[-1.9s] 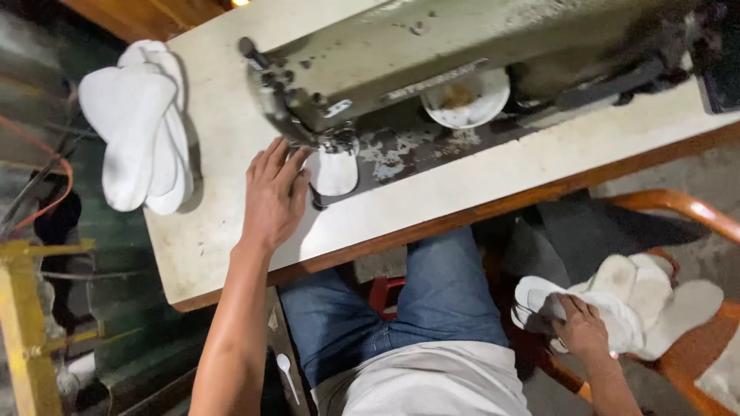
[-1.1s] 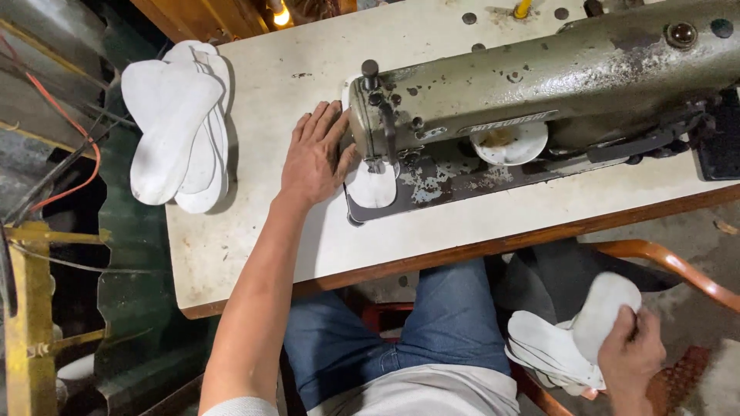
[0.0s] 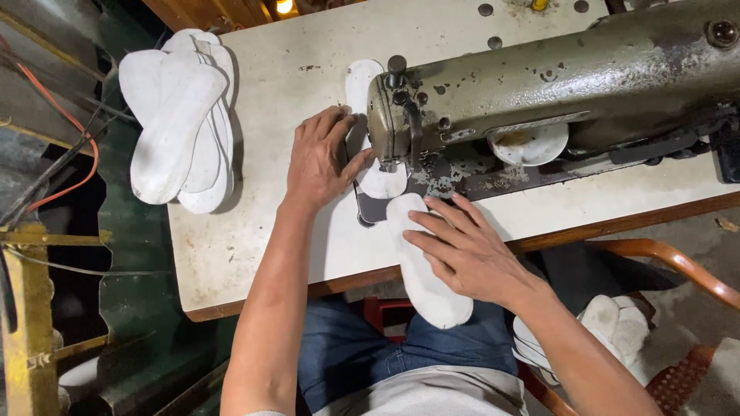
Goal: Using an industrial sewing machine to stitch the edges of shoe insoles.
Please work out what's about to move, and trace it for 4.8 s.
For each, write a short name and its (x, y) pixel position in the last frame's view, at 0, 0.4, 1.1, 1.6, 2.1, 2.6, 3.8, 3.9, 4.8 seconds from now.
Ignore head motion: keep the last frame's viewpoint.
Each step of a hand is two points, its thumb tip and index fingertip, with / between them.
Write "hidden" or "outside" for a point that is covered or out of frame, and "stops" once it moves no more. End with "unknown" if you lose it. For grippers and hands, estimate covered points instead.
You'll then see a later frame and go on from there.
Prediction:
white insole: (365, 132) (366, 124) (357, 105) (346, 92) (333, 91) (292, 128) (171, 124) stops
white insole: (427, 260) (417, 256) (410, 240) (405, 229) (408, 220) (408, 221) (401, 209) (400, 208) (397, 195)
left hand: (372, 153)/(355, 122) (373, 160)/(357, 125) (372, 151)/(356, 117) (359, 140)/(348, 110) (347, 131)/(326, 108) (292, 164)/(279, 137) (432, 283)/(412, 234) (430, 281)/(410, 233) (418, 265)/(403, 230)
right hand: (426, 250)/(406, 237) (412, 248)/(397, 231) (408, 229)/(389, 207) (404, 223)/(406, 199) (424, 213)/(414, 203) (436, 212)/(420, 202) stops

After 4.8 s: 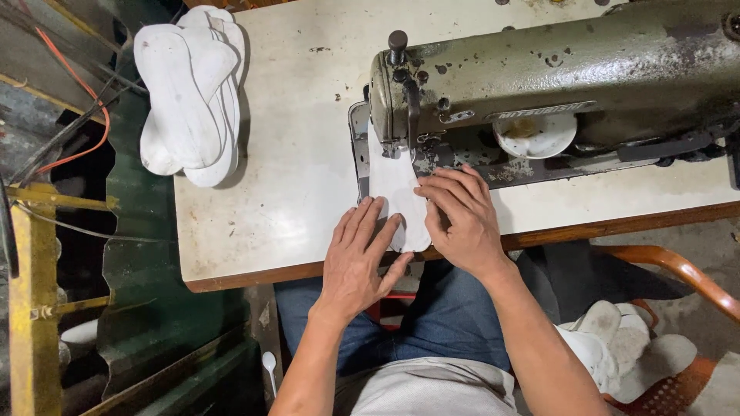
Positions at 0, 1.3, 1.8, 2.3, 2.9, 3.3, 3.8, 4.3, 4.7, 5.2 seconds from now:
white insole: (395, 181) (393, 167) (391, 161) (389, 155) (385, 148) (381, 143) (377, 139) (388, 130) (386, 125) (360, 116)
left hand: (412, 253)/(400, 216) (399, 231)/(385, 198) (393, 221)/(378, 189) (392, 219)/(377, 188) (391, 219)/(377, 188) (391, 219)/(376, 189) (389, 220)/(376, 189) (350, 158)/(354, 137) (369, 134)/(374, 113) (369, 147)/(365, 120)
right hand: (428, 201)/(414, 191) (425, 201)/(413, 189) (417, 206)/(408, 191) (407, 217)/(404, 194) (401, 215)/(406, 191) (397, 216)/(403, 187) (399, 215)/(404, 186) stops

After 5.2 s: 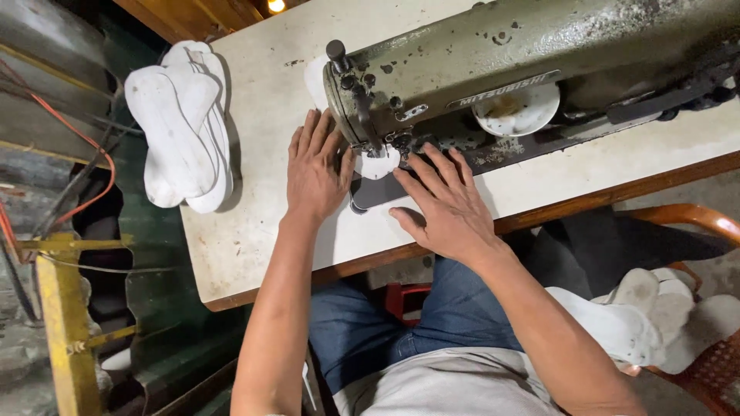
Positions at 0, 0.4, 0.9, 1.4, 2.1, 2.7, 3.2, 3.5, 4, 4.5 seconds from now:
white insole: (340, 120) (326, 150) (355, 204) (386, 208) (385, 200) (383, 191) (382, 183) (381, 179) (381, 173) (380, 167)
left hand: (353, 150)/(346, 123) (352, 179)/(331, 156) (368, 228)/(356, 207) (419, 275)/(404, 247) (410, 265)/(393, 229) (409, 255)/(391, 221) (410, 247)/(391, 215) (407, 241)/(389, 211) (402, 232)/(386, 206) (396, 226)/(383, 200)
right hand: (391, 210)/(397, 174) (395, 209)/(398, 177) (398, 207)/(402, 179) (402, 201)/(403, 176) stops

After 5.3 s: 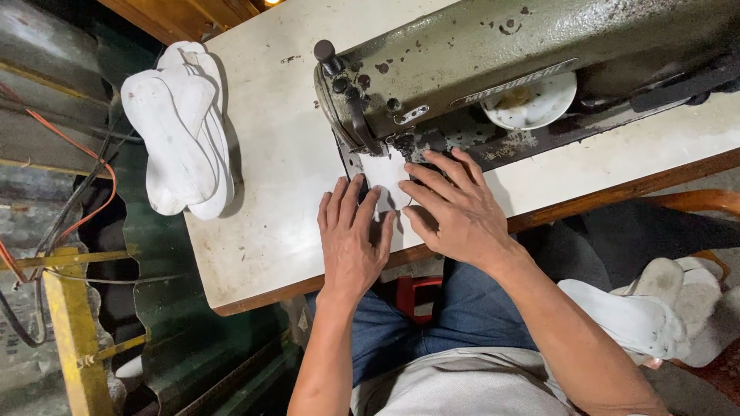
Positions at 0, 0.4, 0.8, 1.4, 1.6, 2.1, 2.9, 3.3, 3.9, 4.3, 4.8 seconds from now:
white insole: (380, 161) (379, 157) (373, 142) (354, 125) (353, 124) (350, 120) (350, 112) (346, 113) (332, 128) (324, 164) (361, 206)
left hand: (392, 214)/(379, 189) (385, 207)/(372, 180) (352, 145)/(353, 108) (358, 143)/(353, 108) (359, 141)/(354, 111) (358, 142)/(356, 113) (365, 147)/(362, 121) (366, 148)/(361, 125) (361, 168)/(349, 145) (361, 192)/(351, 170) (390, 230)/(375, 206)
right hand: (404, 208)/(401, 190) (404, 209)/(400, 188) (401, 210)/(393, 185) (397, 211)/(388, 181) (398, 210)/(388, 183) (395, 215)/(389, 182) (393, 216)/(390, 186) (393, 216)/(390, 186) (395, 214)/(392, 185) (400, 213)/(401, 186) (403, 211)/(404, 188)

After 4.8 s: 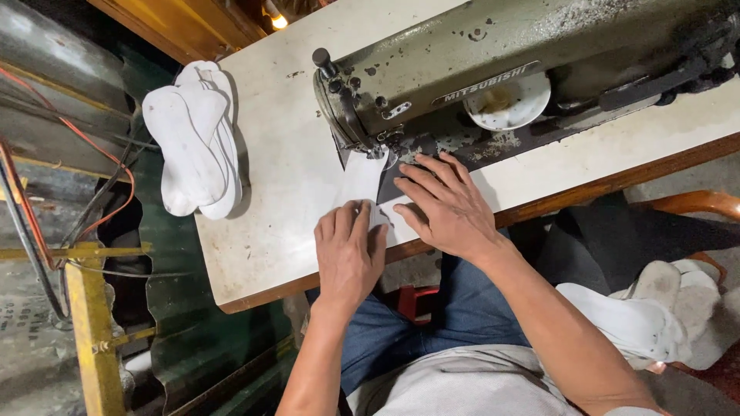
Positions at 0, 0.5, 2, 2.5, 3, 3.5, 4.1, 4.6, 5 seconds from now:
white insole: (358, 203) (379, 208) (382, 198) (387, 194) (381, 190) (370, 184) (367, 177) (362, 174) (361, 170)
white insole: (614, 319) (614, 319) (614, 319) (617, 318) (618, 319) (613, 322) (534, 294) (410, 208) (410, 205)
left hand: (385, 226)/(371, 203) (416, 270)/(394, 229) (417, 269)/(395, 220) (414, 258)/(396, 210) (408, 253)/(391, 206) (397, 248)/(384, 208) (383, 240)/(378, 207) (387, 235)/(381, 208) (393, 231)/(376, 198)
right hand: (396, 206)/(397, 185) (395, 207)/(395, 185) (563, 275)/(588, 256) (581, 310)/(598, 294) (588, 326)/(602, 301) (604, 325)/(602, 315) (553, 282)/(571, 293) (442, 179)/(450, 145) (464, 196)/(459, 178)

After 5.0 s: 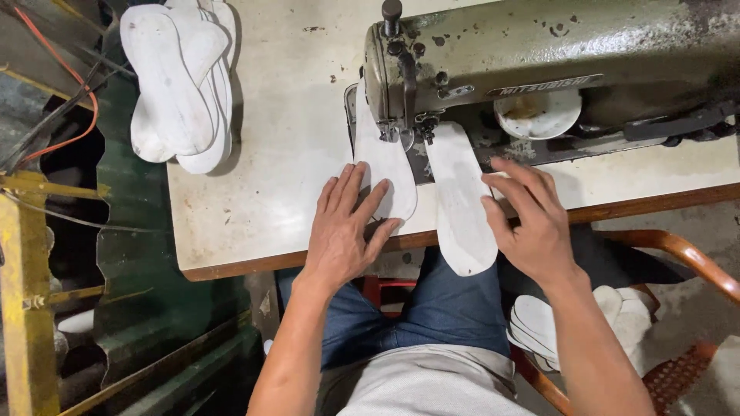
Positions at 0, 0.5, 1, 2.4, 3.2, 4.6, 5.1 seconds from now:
white insole: (378, 150) (379, 147) (378, 142) (371, 128) (369, 120) (365, 104) (363, 99)
white insole: (461, 198) (461, 198) (442, 212) (423, 278) (418, 273) (410, 253) (405, 243)
left hand: (399, 220)/(388, 183) (397, 215)/(379, 174) (396, 211)/(380, 174) (376, 204)/(382, 187) (371, 203)/(381, 182) (382, 199)/(380, 170) (381, 194)/(378, 164)
right hand: (482, 197)/(482, 178) (481, 249)/(472, 196) (464, 230)/(438, 206) (432, 256)/(413, 245) (428, 254)/(408, 243) (422, 234)/(405, 227) (420, 227)/(404, 220)

